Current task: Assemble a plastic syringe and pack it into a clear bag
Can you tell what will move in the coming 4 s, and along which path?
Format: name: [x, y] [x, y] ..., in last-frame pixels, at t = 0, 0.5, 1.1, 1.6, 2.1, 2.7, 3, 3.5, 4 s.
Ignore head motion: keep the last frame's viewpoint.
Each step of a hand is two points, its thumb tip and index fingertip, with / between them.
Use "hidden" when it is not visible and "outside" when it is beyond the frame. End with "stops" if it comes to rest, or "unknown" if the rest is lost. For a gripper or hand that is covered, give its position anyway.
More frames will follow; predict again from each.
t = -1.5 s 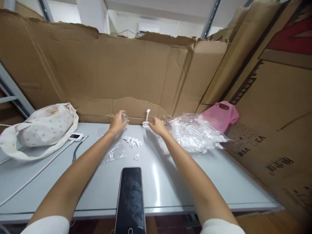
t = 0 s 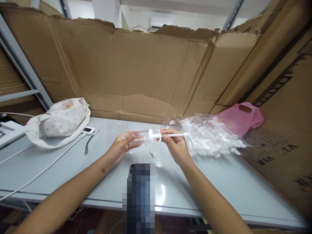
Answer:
clear syringe barrel: [139, 137] [140, 138] [141, 139] [141, 141] [144, 143] [162, 125] [156, 136] [162, 138] [155, 141]
white plunger with cap: [167, 135] [167, 136] [166, 136] [164, 138] [165, 138] [182, 129] [172, 134] [180, 134] [175, 141]
small white nozzle tip: [153, 154] [153, 154] [153, 154] [153, 154] [153, 154] [153, 154] [156, 155] [141, 141] [137, 141]
left hand: [136, 134]/[139, 133] [137, 138]/[139, 134] [142, 144]/[138, 133] [142, 151]/[141, 136] [142, 151]/[144, 137] [150, 154]/[156, 151] [154, 159]/[156, 156] [143, 142]/[140, 138] [143, 143]/[138, 140]
right hand: [163, 135]/[161, 134] [164, 137]/[159, 134] [163, 136]/[156, 141] [160, 136]/[156, 137] [163, 134]/[157, 136] [203, 120]/[179, 127] [182, 122]/[172, 134] [190, 120]/[182, 135] [186, 131]/[177, 147]

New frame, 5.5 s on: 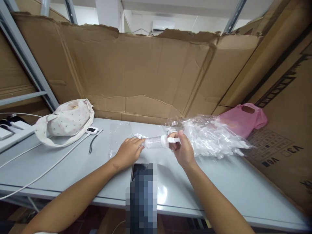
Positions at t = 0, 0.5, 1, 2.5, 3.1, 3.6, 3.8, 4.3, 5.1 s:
clear syringe barrel: [154, 142] [151, 143] [149, 140] [150, 142] [151, 141] [151, 140] [151, 139] [150, 139] [143, 143]
white plunger with cap: [170, 140] [168, 141] [165, 139] [167, 138] [168, 138] [169, 138] [169, 138] [167, 137] [158, 143]
clear plastic bag: [119, 134] [119, 134] [119, 134] [119, 134] [119, 134] [119, 134] [119, 134] [119, 134] [121, 141]
left hand: [143, 147]/[146, 142] [141, 148]/[146, 144] [138, 144]/[144, 137] [142, 148]/[145, 144] [143, 146]/[144, 140] [141, 142]/[142, 140] [139, 140]/[140, 138] [140, 141]/[140, 139] [116, 158]/[116, 155]
right hand: [179, 130]/[170, 144] [177, 131]/[168, 145] [176, 130]/[164, 139] [177, 130]/[164, 139] [178, 129]/[167, 139] [180, 129]/[168, 139] [180, 128]/[169, 137] [167, 134]/[167, 138] [158, 142]/[157, 144]

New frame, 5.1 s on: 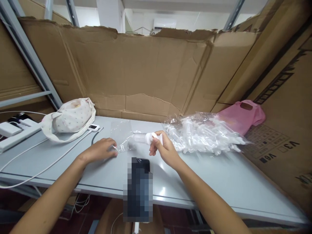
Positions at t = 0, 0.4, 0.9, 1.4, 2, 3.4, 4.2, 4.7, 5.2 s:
clear syringe barrel: [140, 138] [138, 143] [132, 153] [135, 152] [127, 155] [136, 161] [129, 164] [128, 162] [126, 158]
white plunger with cap: [155, 138] [152, 141] [148, 151] [151, 150] [137, 162] [150, 150] [144, 150] [140, 151] [137, 149]
clear plastic bag: [120, 136] [118, 140] [117, 138] [116, 137] [111, 147] [114, 169] [114, 168] [113, 167] [114, 163]
left hand: [116, 153]/[116, 150] [116, 164]/[119, 165] [117, 153]/[118, 154] [115, 152]/[120, 152] [122, 147]/[126, 145] [142, 148]/[139, 151] [142, 142]/[139, 147] [137, 141]/[133, 144] [133, 136]/[129, 140]
right hand: [154, 137]/[153, 139] [150, 139]/[150, 142] [144, 153]/[144, 154] [146, 152]/[146, 152] [139, 165]/[132, 164] [157, 151]/[154, 149] [151, 155]/[147, 144] [144, 154]/[147, 156] [152, 146]/[153, 148]

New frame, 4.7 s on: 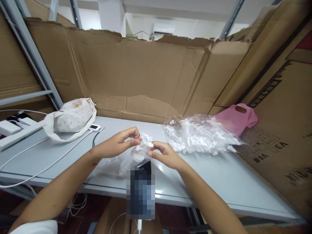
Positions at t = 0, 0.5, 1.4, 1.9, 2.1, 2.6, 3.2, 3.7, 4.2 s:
clear syringe barrel: [132, 160] [130, 156] [138, 155] [140, 162] [148, 156] [152, 148] [166, 133] [162, 134] [182, 130]
white plunger with cap: [144, 150] [141, 148] [149, 150] [158, 151] [165, 136] [162, 128] [182, 125] [177, 128] [195, 123]
clear plastic bag: [121, 163] [123, 160] [127, 159] [125, 166] [137, 161] [158, 129] [187, 115] [184, 120] [198, 110]
left hand: [142, 139]/[137, 143] [137, 135]/[133, 139] [149, 135]/[146, 141] [160, 136]/[152, 139] [164, 121]/[152, 125] [169, 83]/[166, 91] [163, 112]/[155, 97] [155, 132]/[151, 137] [148, 132]/[148, 127]
right hand: [147, 153]/[150, 155] [156, 145]/[156, 147] [151, 153]/[146, 148] [161, 162]/[157, 139] [172, 149]/[171, 127] [171, 148]/[155, 129] [179, 129]/[176, 121] [171, 131]/[172, 123] [187, 126]/[188, 117]

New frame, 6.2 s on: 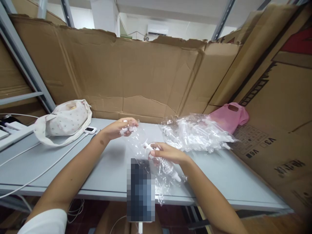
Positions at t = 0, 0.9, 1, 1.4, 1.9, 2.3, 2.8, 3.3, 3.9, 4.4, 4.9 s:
clear syringe barrel: [165, 166] [166, 167] [165, 167] [166, 166] [165, 164] [164, 156] [160, 157] [161, 151] [166, 144] [162, 147] [161, 148]
white plunger with cap: [150, 150] [151, 151] [151, 151] [152, 150] [154, 147] [158, 138] [156, 139] [160, 132] [170, 127] [164, 130] [163, 130]
small white nozzle tip: [177, 178] [178, 177] [178, 177] [178, 177] [174, 176] hidden hidden hidden [164, 160] [159, 163] [159, 164]
clear plastic bag: [154, 159] [156, 163] [155, 163] [157, 162] [154, 154] [155, 139] [153, 139] [158, 132] [165, 128] [161, 132] [160, 132]
bunch of small white nozzles: [128, 129] [135, 132] [135, 132] [141, 152] [142, 150] [152, 154] [150, 160] [151, 154] [155, 152] [151, 152] [150, 154]
left hand: [136, 122]/[137, 127] [139, 123]/[138, 128] [139, 124]/[138, 127] [136, 127]/[139, 128] [127, 111]/[135, 116] [137, 125]/[140, 123] [151, 145]/[149, 143] [147, 139]/[146, 140] [151, 151]/[145, 151] [154, 158]/[155, 146] [153, 151]/[155, 149]
right hand: [149, 153]/[145, 150] [151, 156]/[150, 157] [151, 156]/[150, 157] [152, 155]/[152, 157] [155, 150]/[148, 146] [160, 144]/[153, 135] [156, 151]/[151, 135] [157, 143]/[158, 131] [167, 131]/[170, 123] [161, 133]/[164, 126] [159, 134]/[162, 127]

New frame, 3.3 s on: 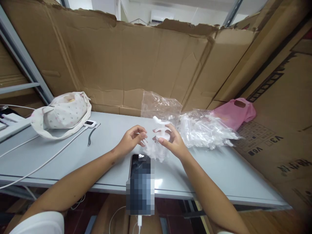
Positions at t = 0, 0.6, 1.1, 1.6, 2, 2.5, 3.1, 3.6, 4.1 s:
clear syringe barrel: [162, 146] [168, 139] [163, 143] [162, 143] [160, 145] [160, 145] [149, 146] [133, 152] [140, 157]
white plunger with cap: [161, 127] [172, 122] [166, 125] [164, 125] [162, 126] [162, 126] [153, 129] [136, 131] [146, 139]
small white nozzle tip: hidden [165, 156] [160, 159] [159, 159] [159, 161] [159, 161] [146, 164] [130, 172] [135, 176]
clear plastic bag: [160, 127] [168, 124] [163, 127] [162, 127] [159, 129] [160, 129] [154, 132] [138, 141] [146, 149]
bunch of small white nozzles: [152, 150] [157, 147] [152, 148] [151, 150] [150, 152] [150, 153] [148, 158] [144, 165] [149, 170]
left hand: [148, 134]/[146, 135] [152, 146]/[145, 146] [155, 154]/[155, 142] [154, 146]/[156, 145] [155, 148]/[155, 148] [154, 147]/[153, 144] [156, 155]/[150, 124] [135, 130]/[143, 118] [143, 131]/[149, 130]
right hand: [158, 138]/[160, 126] [170, 126]/[173, 118] [163, 129]/[166, 121] [161, 129]/[164, 122] [159, 131]/[161, 123] [159, 130]/[162, 123] [164, 135]/[155, 120] [163, 138]/[159, 128] [159, 131]/[160, 125]

